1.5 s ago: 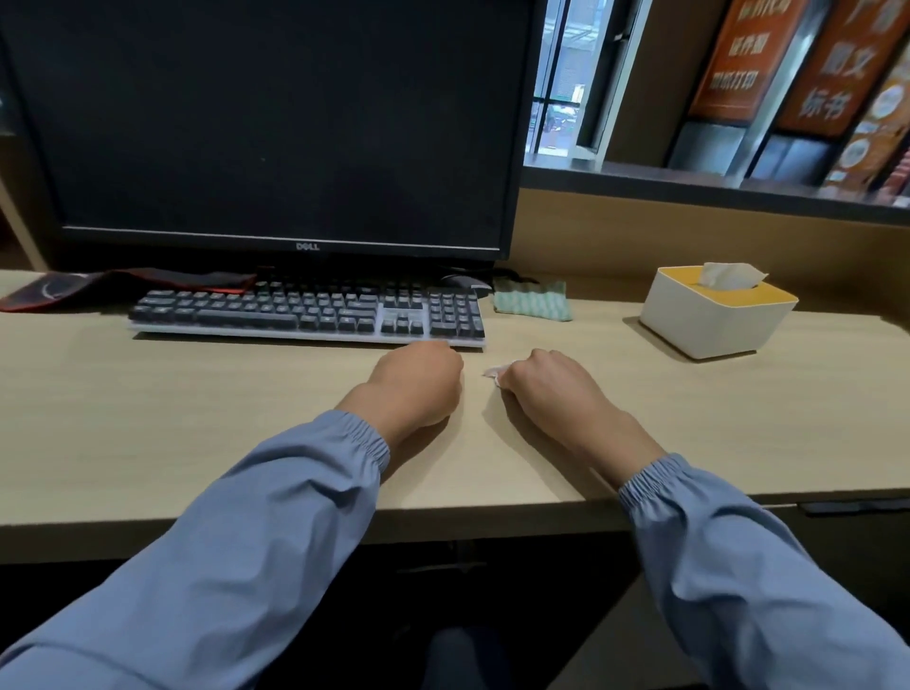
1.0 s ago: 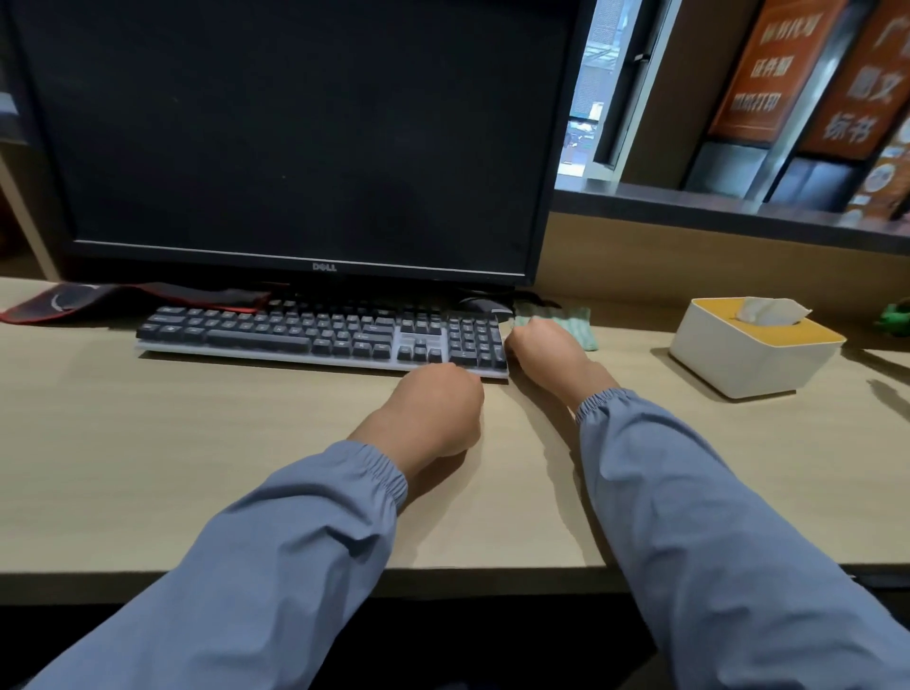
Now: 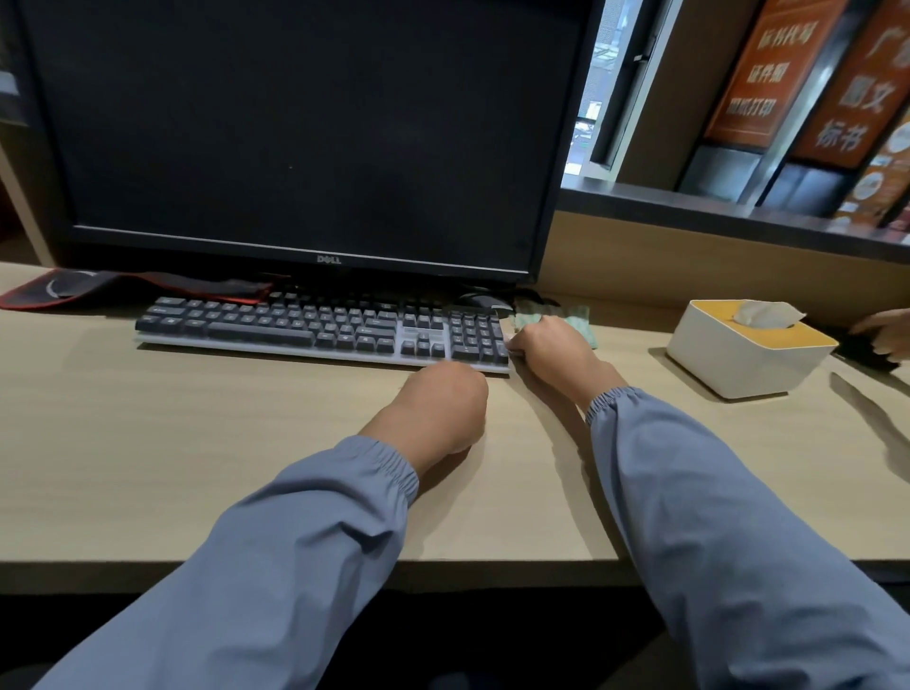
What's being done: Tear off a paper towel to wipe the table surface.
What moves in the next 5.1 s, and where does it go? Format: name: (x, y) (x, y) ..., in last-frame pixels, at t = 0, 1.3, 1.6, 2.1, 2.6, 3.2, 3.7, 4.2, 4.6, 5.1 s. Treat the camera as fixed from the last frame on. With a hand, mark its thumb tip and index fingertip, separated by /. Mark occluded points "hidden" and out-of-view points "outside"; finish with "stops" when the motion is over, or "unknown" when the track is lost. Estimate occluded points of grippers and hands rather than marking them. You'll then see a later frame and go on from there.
small crumpled white paper towel: (510, 339) (593, 522) (638, 537) (577, 414) (549, 347) (613, 409) (676, 523) (703, 521) (643, 424) (592, 349)
left hand: (461, 397)/(462, 407) (476, 407)/(481, 412) (545, 413)/(538, 423) (540, 402)/(536, 404) (531, 397)/(525, 405) (535, 399)/(532, 409) (533, 401)/(530, 409) (561, 403)/(557, 401) (553, 388)/(558, 394) (555, 381)/(556, 383)
right hand: (533, 347)/(523, 357) (620, 567)/(578, 515) (659, 577)/(607, 516) (586, 415)/(599, 427) (561, 344)/(574, 355) (620, 415)/(612, 422) (700, 557)/(664, 525) (728, 556)/(703, 547) (650, 431)/(654, 445) (625, 364)/(624, 365)

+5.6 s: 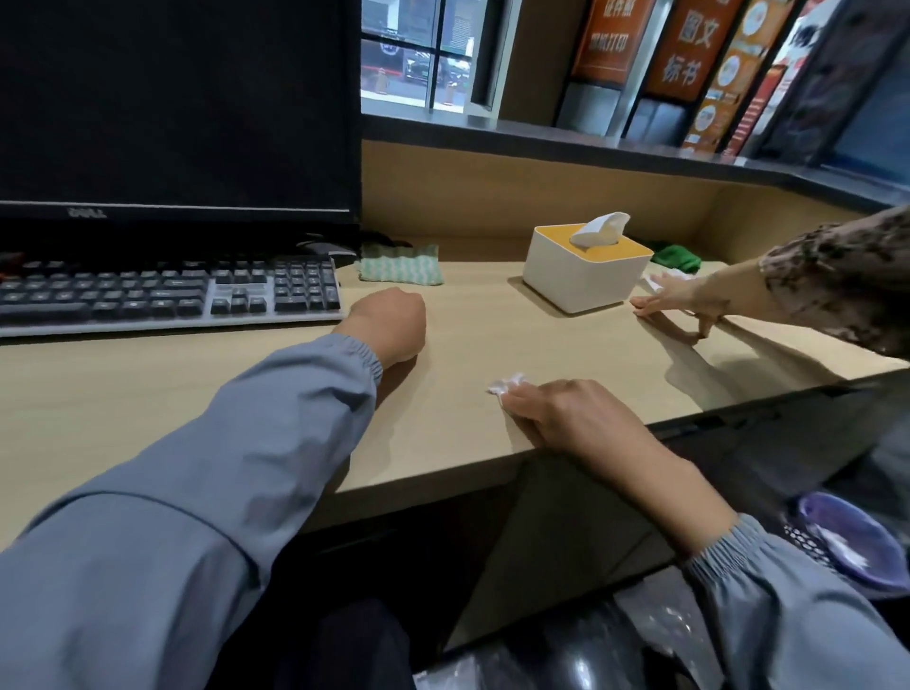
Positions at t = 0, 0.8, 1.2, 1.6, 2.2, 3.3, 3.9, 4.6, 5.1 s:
small crumpled white paper towel: (506, 386) (502, 361) (451, 280) (444, 254) (491, 334) (297, 468) (53, 505) (399, 395) (235, 425)
left hand: (400, 317)/(399, 323) (413, 315)/(406, 315) (414, 319)/(403, 314) (410, 314)/(405, 313) (393, 321)/(393, 335) (238, 460)/(242, 456) outside/(8, 456) (72, 427)/(89, 409) (82, 416)/(89, 425)
right hand: (520, 411)/(511, 412) (507, 375)/(496, 375) (475, 283)/(478, 296) (456, 251)/(454, 262) (510, 351)/(499, 358) (350, 524)/(288, 494) (140, 542)/(68, 536) (417, 423)/(397, 407) (282, 457)/(245, 444)

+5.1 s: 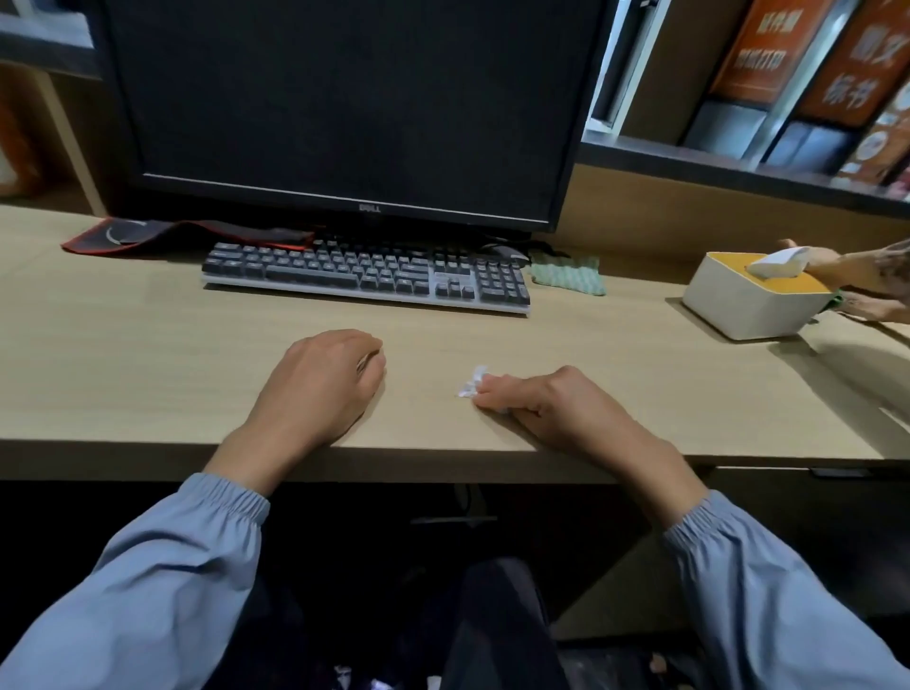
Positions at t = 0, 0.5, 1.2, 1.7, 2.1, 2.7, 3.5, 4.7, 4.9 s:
small crumpled white paper towel: (475, 383) (543, 366) (420, 346) (513, 328) (396, 314) (449, 318) (338, 416) (281, 409) (280, 405)
left hand: (374, 356)/(367, 364) (368, 361)/(362, 374) (368, 361)/(360, 369) (368, 359)/(359, 379) (364, 356)/(361, 360) (348, 339)/(352, 322) (236, 353)/(242, 358) (220, 343)/(234, 353) (221, 345)/(235, 355)
right hand: (507, 415)/(481, 399) (554, 387)/(534, 370) (438, 355)/(416, 352) (528, 332)/(508, 332) (419, 324)/(413, 332) (474, 320)/(455, 326) (378, 433)/(334, 428) (285, 411)/(284, 407) (288, 413)/(287, 406)

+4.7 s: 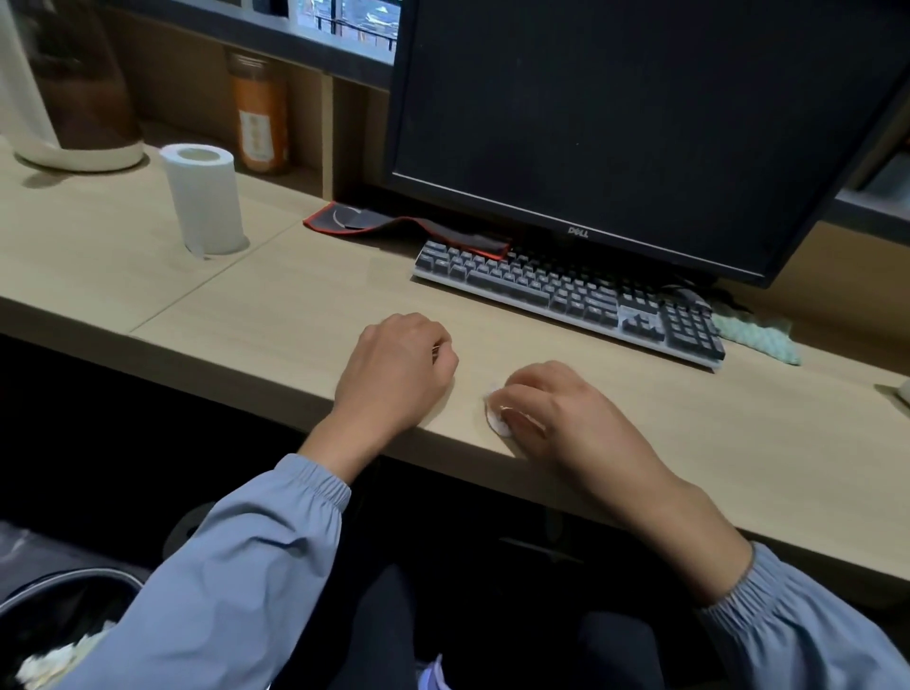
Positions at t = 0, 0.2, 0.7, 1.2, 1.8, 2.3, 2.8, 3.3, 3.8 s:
small crumpled white paper towel: (496, 415) (497, 412) (485, 344) (450, 375) (324, 383) (137, 345) (226, 371) (499, 454) (815, 546)
left hand: (442, 338)/(445, 348) (442, 340)/(445, 350) (442, 341)/(446, 350) (422, 327)/(434, 321) (240, 391)/(252, 368) (137, 420)/(140, 391) (216, 432)/(220, 408) (425, 478)/(439, 457) (657, 558)/(673, 539)
right hand: (501, 419)/(498, 414) (507, 422)/(501, 413) (500, 335)/(498, 345) (455, 366)/(459, 372) (337, 367)/(338, 374) (144, 338)/(159, 333) (230, 368)/(248, 365) (495, 458)/(509, 449) (826, 570)/(835, 563)

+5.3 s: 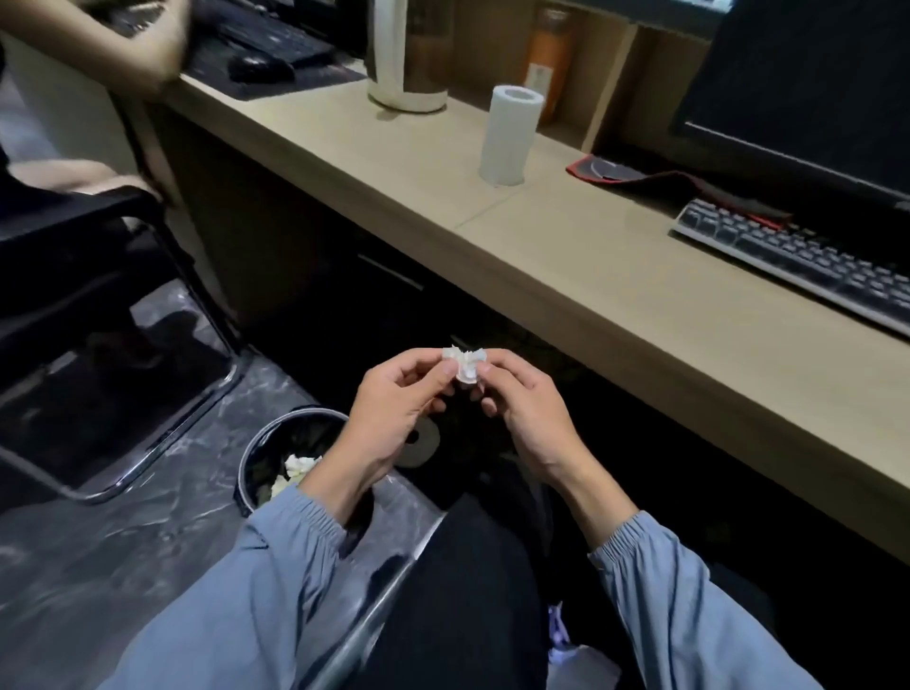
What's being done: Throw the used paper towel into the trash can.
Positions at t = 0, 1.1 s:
small crumpled white paper towel: (465, 363) (302, 444)
left hand: (456, 361)/(457, 352) (298, 432)/(289, 429)
right hand: (477, 365)/(462, 365) (325, 421)/(316, 429)

